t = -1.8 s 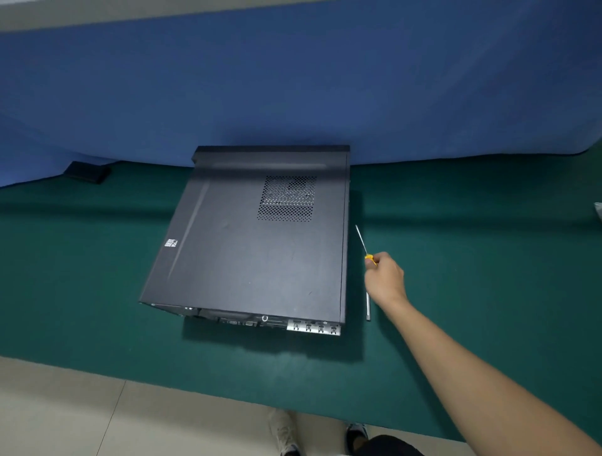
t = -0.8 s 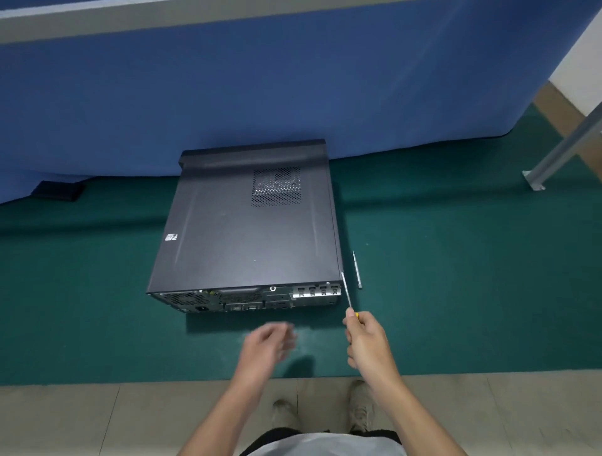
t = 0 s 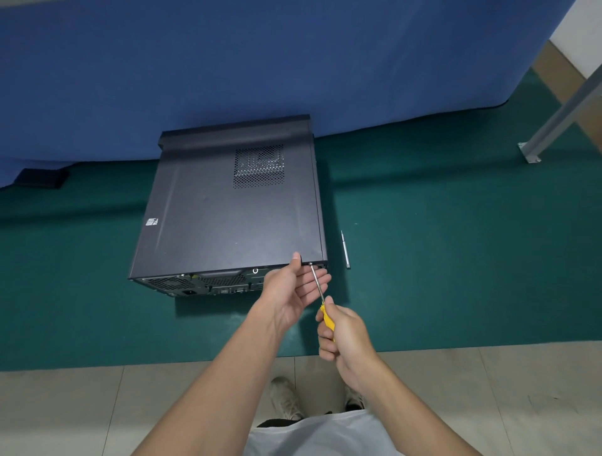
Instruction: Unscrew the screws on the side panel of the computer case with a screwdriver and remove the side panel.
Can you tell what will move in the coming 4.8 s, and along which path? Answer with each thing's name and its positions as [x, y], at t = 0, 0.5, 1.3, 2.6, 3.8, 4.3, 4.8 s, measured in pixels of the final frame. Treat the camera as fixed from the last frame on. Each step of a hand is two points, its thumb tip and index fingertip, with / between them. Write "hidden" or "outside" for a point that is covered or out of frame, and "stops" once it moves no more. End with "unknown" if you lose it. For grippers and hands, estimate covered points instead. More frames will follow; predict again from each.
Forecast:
left hand: [302, 255]/[318, 272] [303, 256]/[318, 271] [303, 256]/[317, 271] [318, 276]/[312, 269] stops
right hand: [325, 296]/[322, 320] [320, 296]/[314, 316] [314, 297]/[311, 317] [307, 318]/[307, 321] [306, 333]/[308, 325] stops

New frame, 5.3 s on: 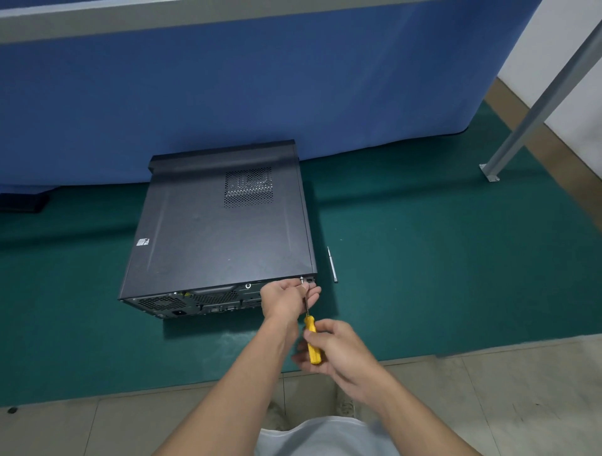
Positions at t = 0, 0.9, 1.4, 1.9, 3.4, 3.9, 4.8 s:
yellow-handled screwdriver: [309, 317] [307, 318] [314, 316] [379, 282] [332, 188] [333, 188] [317, 242]
small silver screw: [302, 279] [302, 280] [303, 281] [336, 280] hidden [327, 188] [312, 191]
left hand: [306, 288]/[307, 283] [304, 288]/[305, 282] [302, 279]/[306, 283] [330, 280]/[332, 280] [297, 196]/[280, 183] [298, 195]/[280, 183] [261, 254]/[263, 233]
right hand: [302, 336]/[299, 334] [301, 338]/[295, 337] [310, 323]/[310, 330] [346, 284]/[369, 298] [335, 192]/[334, 195] [335, 189]/[339, 190] [297, 238]/[313, 257]

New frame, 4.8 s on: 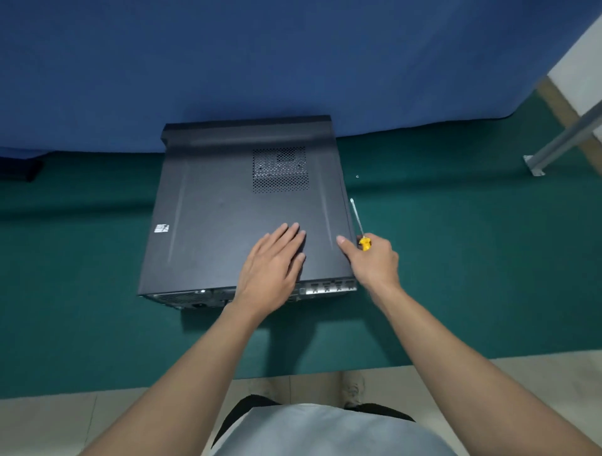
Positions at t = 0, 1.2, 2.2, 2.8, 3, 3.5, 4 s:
yellow-handled screwdriver: [364, 240] [282, 282] [208, 339] [199, 342] [206, 332] [203, 332] [191, 345]
left hand: [302, 251]/[301, 226] [222, 278]/[218, 286] [207, 280]/[219, 296] [208, 279]/[219, 295] [208, 279]/[220, 295] [214, 290]/[216, 299] [212, 302]/[210, 299]
right hand: [340, 234]/[358, 257] [269, 285]/[282, 286] [210, 333]/[196, 347] [202, 331]/[192, 350] [208, 328]/[196, 348] [200, 336]/[200, 341] [191, 344]/[170, 365]

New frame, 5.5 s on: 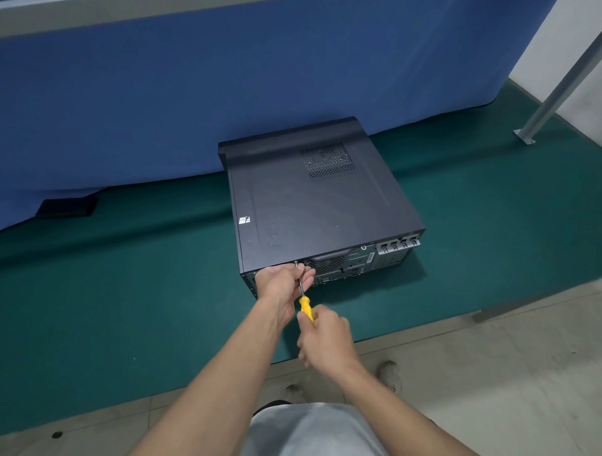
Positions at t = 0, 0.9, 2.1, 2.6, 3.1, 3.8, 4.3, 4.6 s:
right hand: [302, 311]/[303, 325] [308, 312]/[298, 318] [304, 318]/[299, 322] [304, 319]/[299, 322] [304, 324]/[305, 323] [305, 323]/[298, 322] [308, 323]/[310, 318] [308, 316]/[298, 320]

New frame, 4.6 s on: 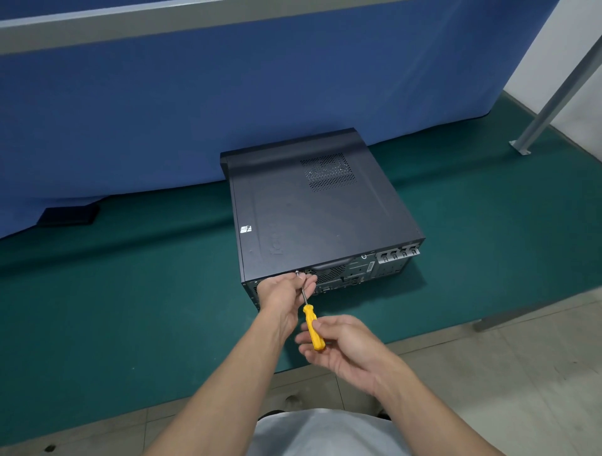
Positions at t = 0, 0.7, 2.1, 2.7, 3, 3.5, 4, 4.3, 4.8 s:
yellow-handled screwdriver: [308, 307] [308, 308] [312, 306] [312, 308] [314, 307] [365, 266] [411, 222] [458, 195] [422, 178]
small silver screw: [297, 273] [298, 273] [298, 273] [300, 276] [308, 270] [322, 261] hidden hidden hidden
left hand: [305, 280]/[304, 276] [305, 281]/[303, 277] [304, 284]/[303, 277] [303, 275]/[305, 277] [301, 272]/[303, 276] [322, 258]/[323, 264] [381, 230]/[379, 235] [397, 202]/[376, 189] [386, 179]/[365, 166]
right hand: [310, 325]/[300, 329] [305, 322]/[309, 322] [309, 315]/[299, 330] [310, 315]/[303, 321] [310, 318]/[315, 315] [342, 263]/[353, 282] [385, 231]/[388, 233] [435, 205]/[440, 208] [420, 185]/[423, 190]

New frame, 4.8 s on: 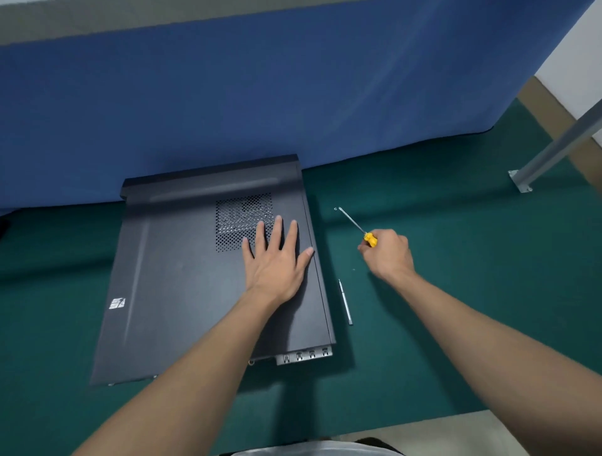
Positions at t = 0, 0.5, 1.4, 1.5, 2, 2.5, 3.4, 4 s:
yellow-handled screwdriver: [368, 236] [345, 200] [352, 241] [353, 253] [343, 356] [315, 407] stops
left hand: [310, 245]/[292, 218] [306, 229]/[292, 205] [305, 230]/[287, 208] [297, 235]/[282, 216] [288, 332]/[282, 319] [282, 344]/[305, 370] [284, 343]/[307, 359] [285, 344]/[308, 361]
right hand: [365, 244]/[367, 252] [348, 206]/[348, 209] [346, 245]/[352, 243] [345, 257]/[355, 259] [333, 354]/[341, 381] [318, 401]/[303, 426] [314, 397]/[300, 421] [319, 392]/[306, 423]

